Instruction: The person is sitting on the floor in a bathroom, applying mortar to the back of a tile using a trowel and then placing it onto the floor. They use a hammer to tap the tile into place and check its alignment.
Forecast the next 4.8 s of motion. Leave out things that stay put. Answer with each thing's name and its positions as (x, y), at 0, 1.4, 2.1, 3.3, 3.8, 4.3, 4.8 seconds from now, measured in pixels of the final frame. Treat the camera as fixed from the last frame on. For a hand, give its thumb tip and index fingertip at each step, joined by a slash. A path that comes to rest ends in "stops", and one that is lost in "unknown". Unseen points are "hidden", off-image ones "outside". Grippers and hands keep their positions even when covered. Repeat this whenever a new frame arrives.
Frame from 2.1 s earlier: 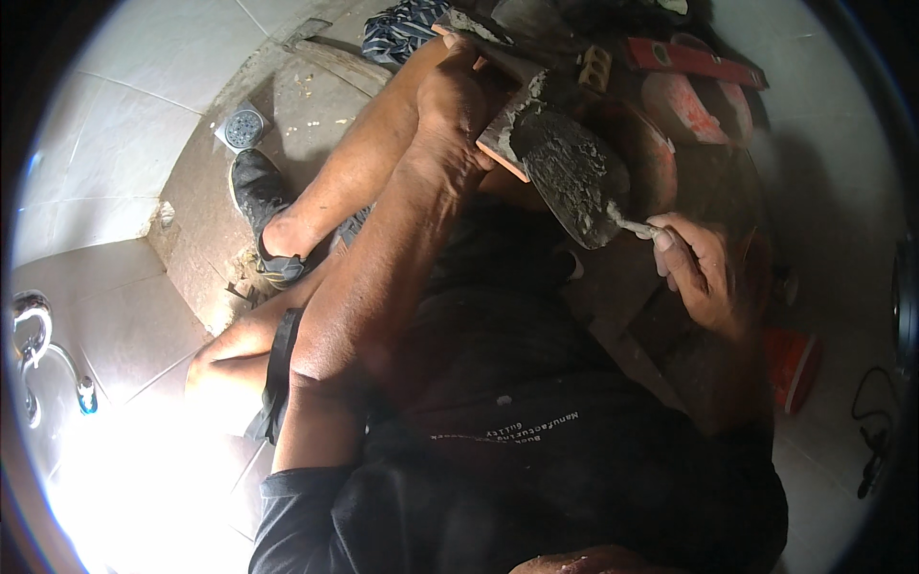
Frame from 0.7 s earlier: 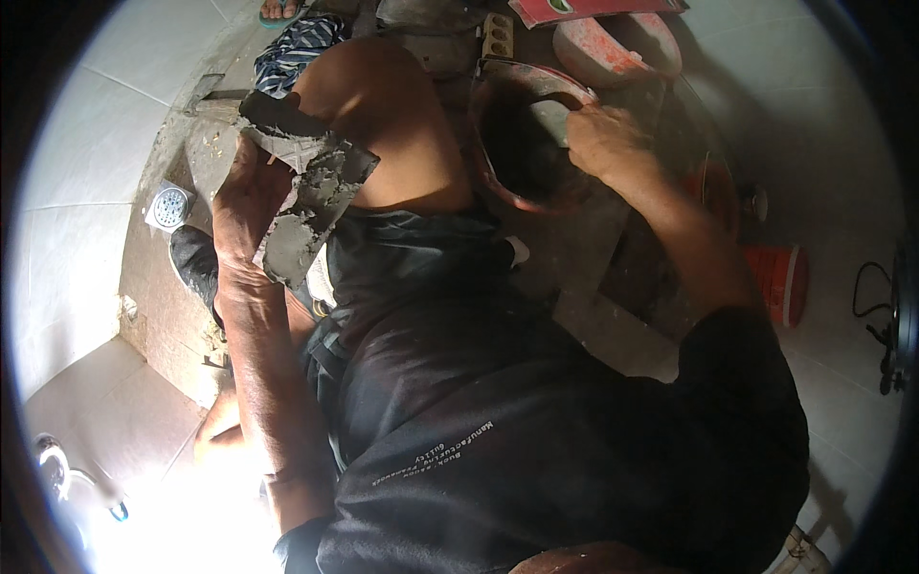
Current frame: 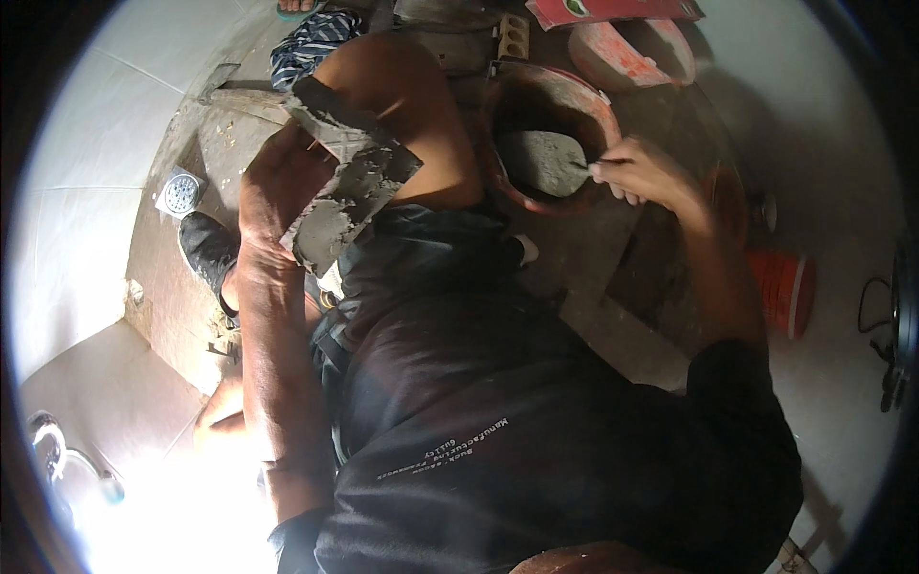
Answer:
L-shaped tile piece: (353, 175) (339, 134) (199, 238) (168, 279) (166, 274) (168, 276) (183, 328)
trowel with wooden handle: (549, 164) (467, 124) hidden hidden hidden hidden hidden
left hand: (287, 127)/(327, 93) (261, 92)/(302, 69) (158, 245)/(164, 205) (123, 278)/(139, 262) (131, 263)/(144, 266) (157, 266)/(144, 267) (166, 315)/(178, 310)
right hand: (597, 171)/(607, 182) (561, 195)/(542, 179) (392, 143)/(375, 122) (175, 246)/(175, 245) (185, 251)/(189, 249) (184, 265)/(187, 260) (174, 257)/(170, 248)

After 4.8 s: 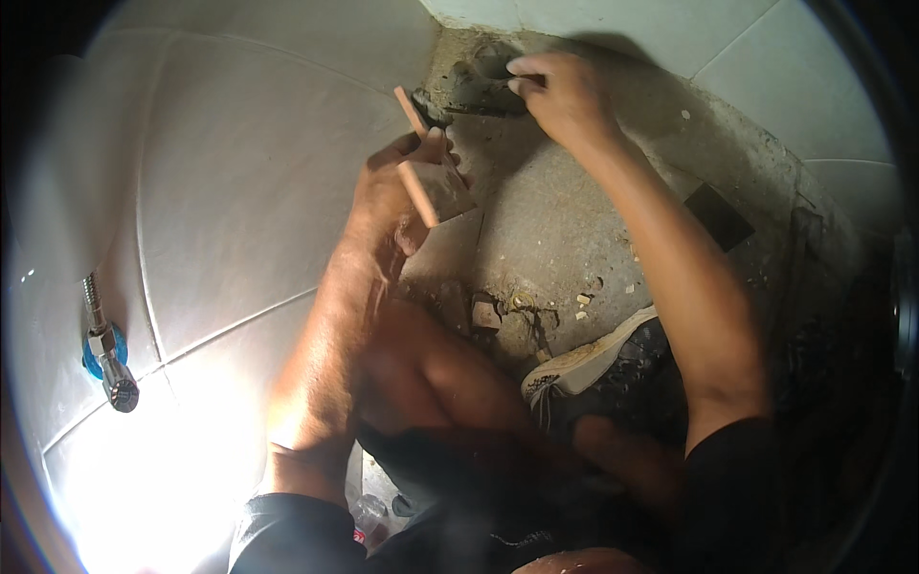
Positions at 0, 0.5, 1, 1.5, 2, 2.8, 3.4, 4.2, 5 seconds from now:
L-shaped tile piece: (435, 169) (416, 213) (426, 211) (433, 207) (430, 205) (429, 192) (431, 194) (319, 158) (332, 203)
left hand: (433, 134)/(446, 140) (399, 175)/(431, 159) (414, 181)/(438, 162) (419, 180)/(439, 162) (412, 175)/(441, 155) (414, 170)/(433, 151) (411, 169)/(432, 149) (327, 127)/(353, 99) (322, 164)/(355, 128)
right hand: (509, 86)/(510, 69) (491, 99)/(481, 76) (488, 94)/(451, 84) (499, 101)/(469, 80) (535, 111)/(502, 86) (556, 169)/(548, 137) (545, 167)/(545, 123) unknown

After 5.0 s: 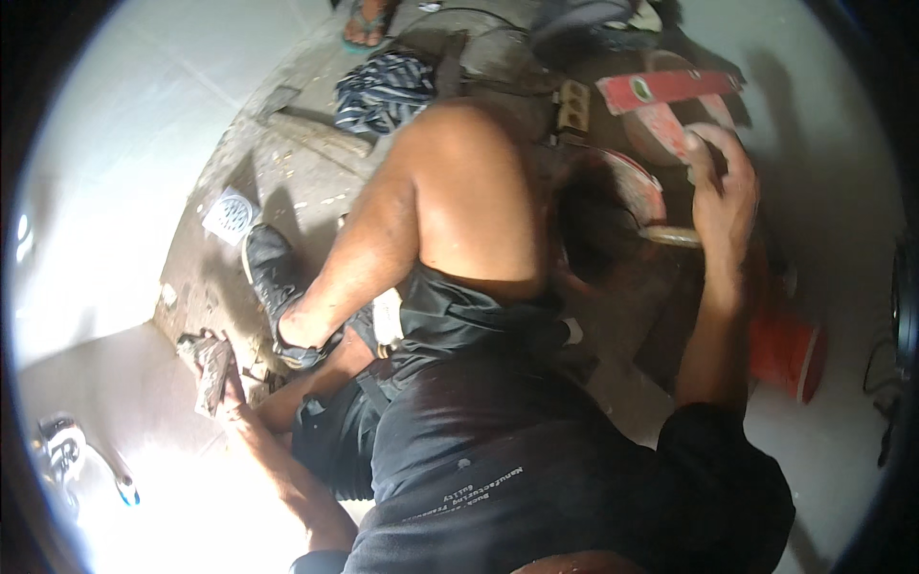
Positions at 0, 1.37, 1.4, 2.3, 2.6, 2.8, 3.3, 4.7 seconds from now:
L-shaped tile piece: (210, 369) (183, 350) (172, 352) (658, 378) (764, 357) (750, 340) hidden (774, 212)
left hand: (192, 356)/(193, 332) (131, 334)/(169, 279) (122, 348)/(163, 282) (573, 310)/(645, 374) (167, 240)/(268, 231) (155, 299)/(204, 304) (183, 398)/(196, 401) (154, 359)/(203, 351)
right hand: (680, 147)/(679, 136) (703, 152)/(703, 144) (698, 154)/(699, 146) (678, 380)/(688, 348) (760, 365)/(764, 360) (752, 351)/(755, 350) (735, 344)/(738, 346) (780, 272)/(785, 256)

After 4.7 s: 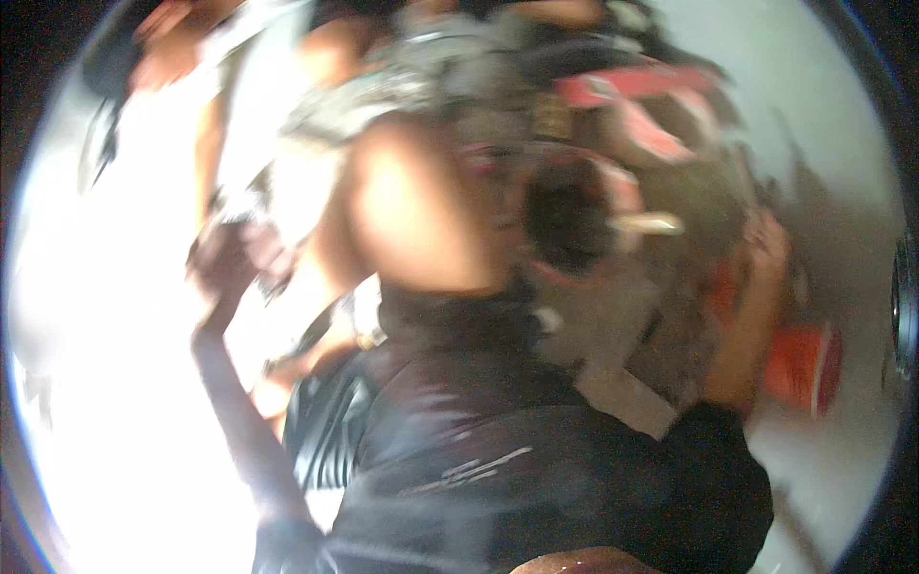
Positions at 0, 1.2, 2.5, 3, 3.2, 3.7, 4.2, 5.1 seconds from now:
L-shaped tile piece: (747, 184) (313, 173) (466, 102) (473, 114) (472, 119) (476, 116) (482, 115) (531, 89)
trowel with wooden handle: (610, 227) hidden (598, 158) (577, 160) (580, 169) (574, 157) (573, 143) (584, 119)
left hand: (234, 215)/(281, 231) (273, 173)/(301, 148) (401, 71)/(454, 71) (409, 81)/(467, 85) (408, 85)/(469, 87) (419, 80)/(475, 87) (420, 81)/(476, 84) (517, 74)/(531, 79)
right hand: (761, 230)/(763, 219) (466, 46)/(472, 48) (614, 175)/(616, 177) (594, 179)/(597, 179) (599, 187)/(604, 187) (595, 184)/(596, 183) (625, 181)/(620, 176) (607, 188)/(607, 165)

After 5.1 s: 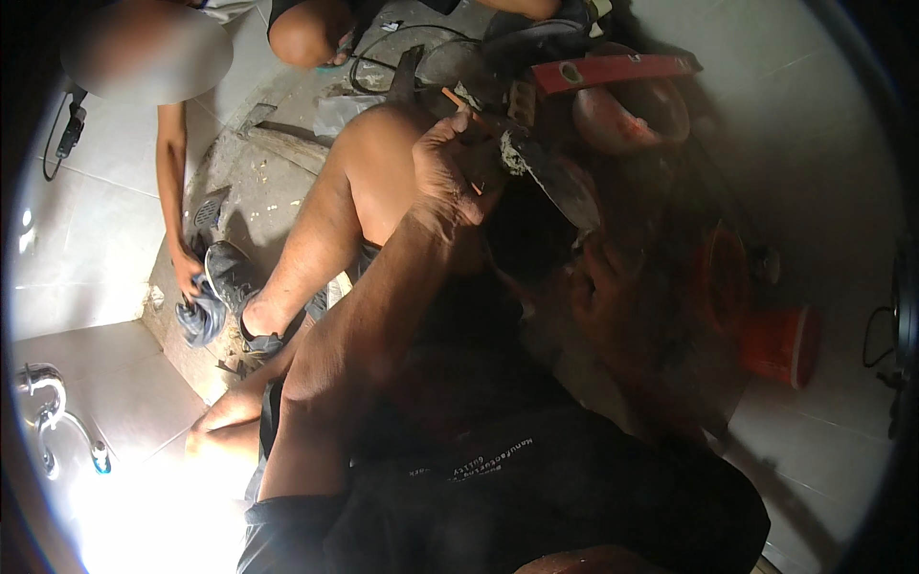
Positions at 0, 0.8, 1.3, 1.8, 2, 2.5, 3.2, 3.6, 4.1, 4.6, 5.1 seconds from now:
L-shaped tile piece: (485, 129) (495, 133) (479, 138) (498, 166) (500, 165) (497, 178) (469, 180) (382, 197) (387, 203) (443, 200) (375, 165)
trowel with wooden handle: (560, 184) (589, 201) (543, 195) (604, 166) (557, 159) (566, 188) (579, 190) (552, 208) (550, 230) (526, 175) (560, 205)
left hand: (465, 107)/(488, 113) (459, 98)/(487, 98) (445, 101)/(477, 102) (441, 111)/(500, 118) (436, 116)/(499, 127) (437, 118)/(508, 133) (366, 120)/(468, 119) (283, 162)/(366, 148) (300, 159)/(384, 153) (352, 140)/(456, 147) (269, 141)/(358, 113)
right hand: (581, 270)/(586, 238) (621, 285)/(622, 262) (572, 276)/(577, 244) (599, 267)/(613, 240) (560, 252)/(574, 222) (588, 244)/(593, 231) (612, 238)/(614, 218) (583, 238)/(585, 234) (610, 254)/(609, 247) (572, 240)/(577, 214) (581, 233)/(584, 228)

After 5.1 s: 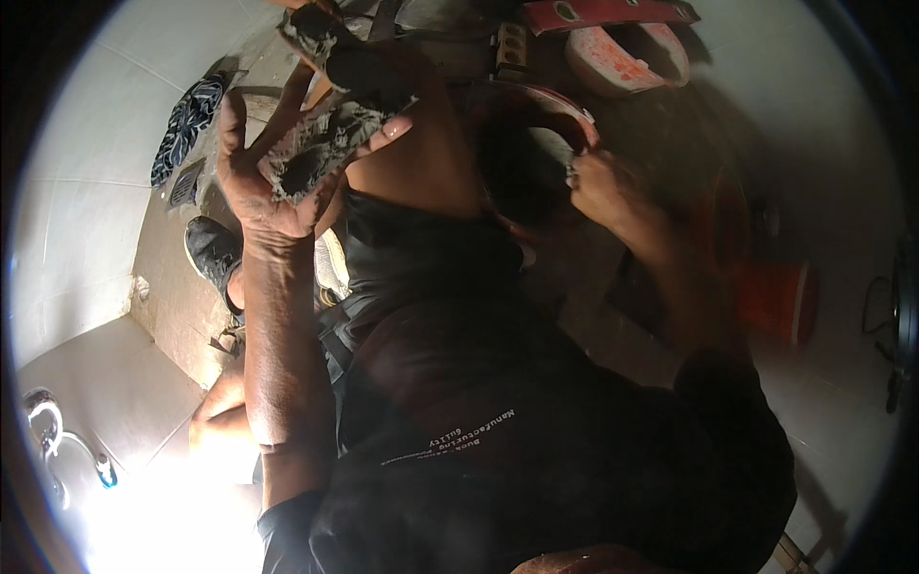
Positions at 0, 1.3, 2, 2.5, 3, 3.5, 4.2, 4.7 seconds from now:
L-shaped tile piece: (349, 118) (349, 122) (336, 75) (336, 49) (328, 49) (227, 143) (157, 325) (160, 314)
trowel with wooden handle: (554, 151) (543, 189) (434, 92) (455, 97) (471, 48) (585, 192) hidden hidden
left hand: (227, 107)/(327, 63) (257, 106)/(341, 68) (246, 74)/(316, 39) (240, 54)/(315, 8) (217, 75)/(289, 20) (141, 231)/(159, 172) (150, 344)/(150, 312) (152, 327)/(153, 313)
right hand: (578, 180)/(581, 175) (584, 209)/(589, 209) (483, 185)/(489, 156) (508, 179)/(513, 146) (522, 142)/(533, 111) (556, 151)/(559, 130) (194, 352)/(179, 346) (183, 312)/(175, 309)

